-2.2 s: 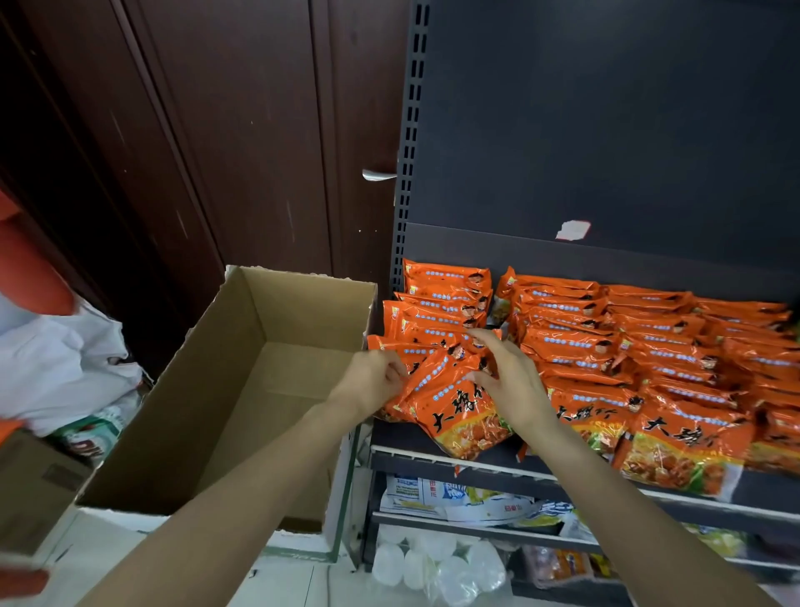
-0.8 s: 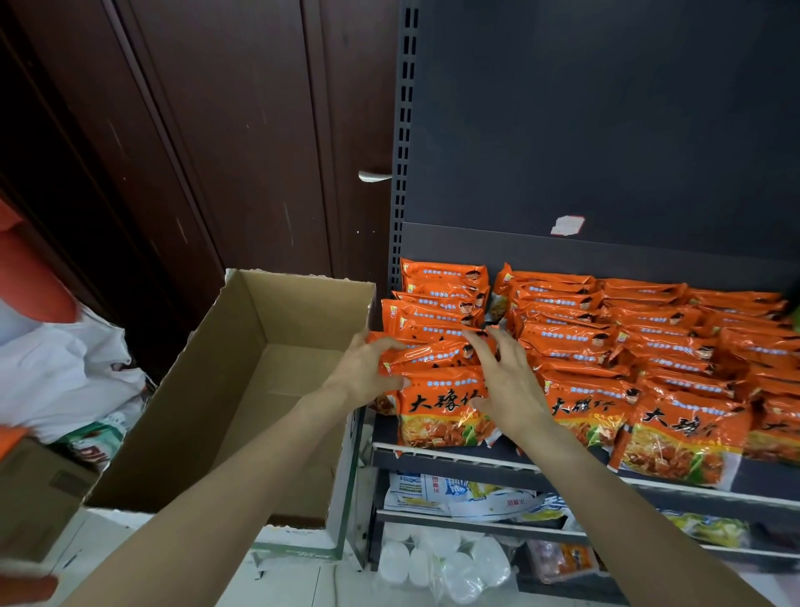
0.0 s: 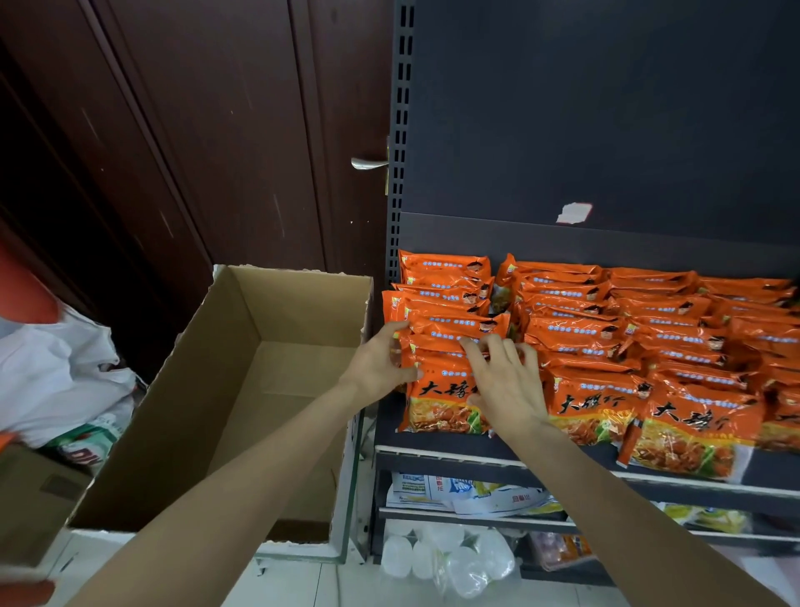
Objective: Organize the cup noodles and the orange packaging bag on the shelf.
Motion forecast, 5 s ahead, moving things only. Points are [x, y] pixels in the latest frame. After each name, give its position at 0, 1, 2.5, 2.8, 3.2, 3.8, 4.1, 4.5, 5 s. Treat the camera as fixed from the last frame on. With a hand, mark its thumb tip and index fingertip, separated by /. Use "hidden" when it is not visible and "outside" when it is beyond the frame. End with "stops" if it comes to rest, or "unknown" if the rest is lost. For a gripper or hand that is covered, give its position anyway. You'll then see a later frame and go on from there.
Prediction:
orange snack bags: [446, 392] [451, 386] [475, 391] stops
left hand: [425, 373]/[410, 322] [438, 348]/[418, 306] [427, 262]/[420, 255] [438, 266]/[425, 256] [464, 335]/[434, 281] [475, 400]/[498, 324] [465, 390]/[495, 323] [498, 394]/[521, 315] [501, 387]/[520, 320]
right hand: [474, 397]/[466, 337] [460, 393]/[467, 315] [486, 289]/[490, 258] [484, 287]/[484, 260] [472, 376]/[479, 302] [554, 411]/[557, 321] [538, 391]/[551, 323] [568, 402]/[565, 319] [562, 397]/[550, 319]

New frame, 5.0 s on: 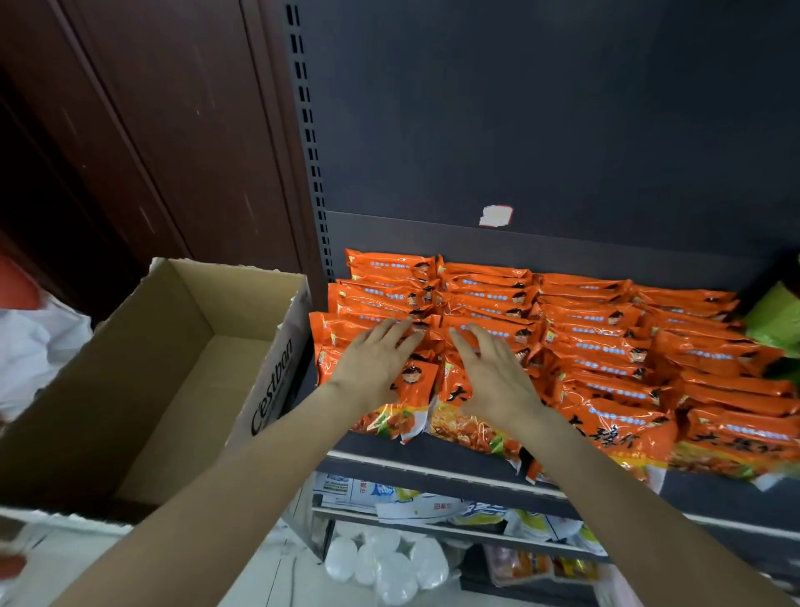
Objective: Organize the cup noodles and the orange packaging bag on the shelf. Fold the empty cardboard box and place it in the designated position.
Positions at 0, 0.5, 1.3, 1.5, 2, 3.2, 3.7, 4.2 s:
empty green and white cardboard box: [169, 388] [169, 388] [189, 418] [168, 454] outside outside outside outside
left hand: [400, 389]/[423, 322] [262, 374]/[272, 357] [78, 559]/[87, 549] outside outside outside outside unknown
right hand: [460, 402]/[452, 322] [313, 390]/[305, 373] [122, 579]/[146, 573] outside outside outside unknown

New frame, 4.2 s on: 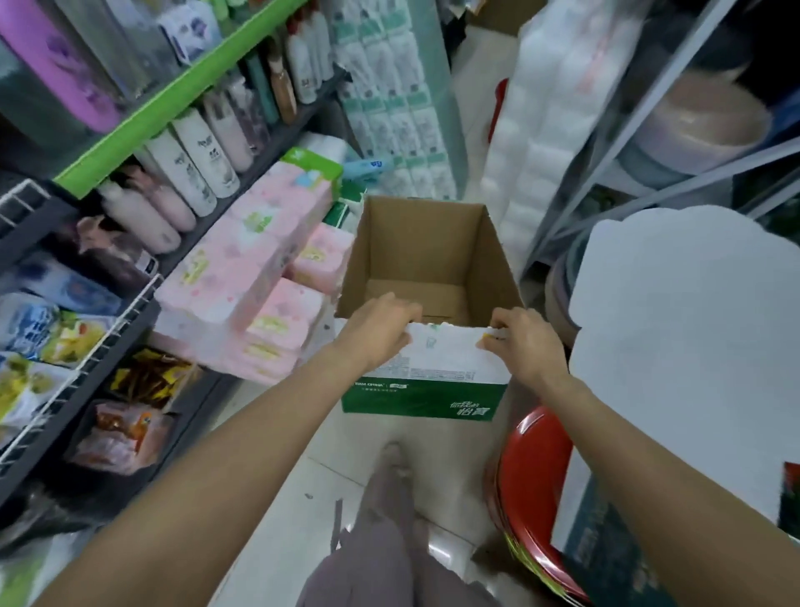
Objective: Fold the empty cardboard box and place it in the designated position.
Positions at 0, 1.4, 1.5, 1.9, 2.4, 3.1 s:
empty green and white cardboard box: [425, 304] [729, 249] [742, 252] [771, 265] outside outside
left hand: [405, 325]/[413, 318] [658, 322]/[670, 325] [670, 331]/[684, 335] [690, 345]/[679, 341] [756, 389]/[745, 389] [753, 397]/[749, 403]
right hand: [479, 337]/[496, 337] [770, 354]/[783, 327] [743, 351]/[741, 340] [777, 365]/[765, 369] [793, 404]/[779, 396] outside/[793, 418]

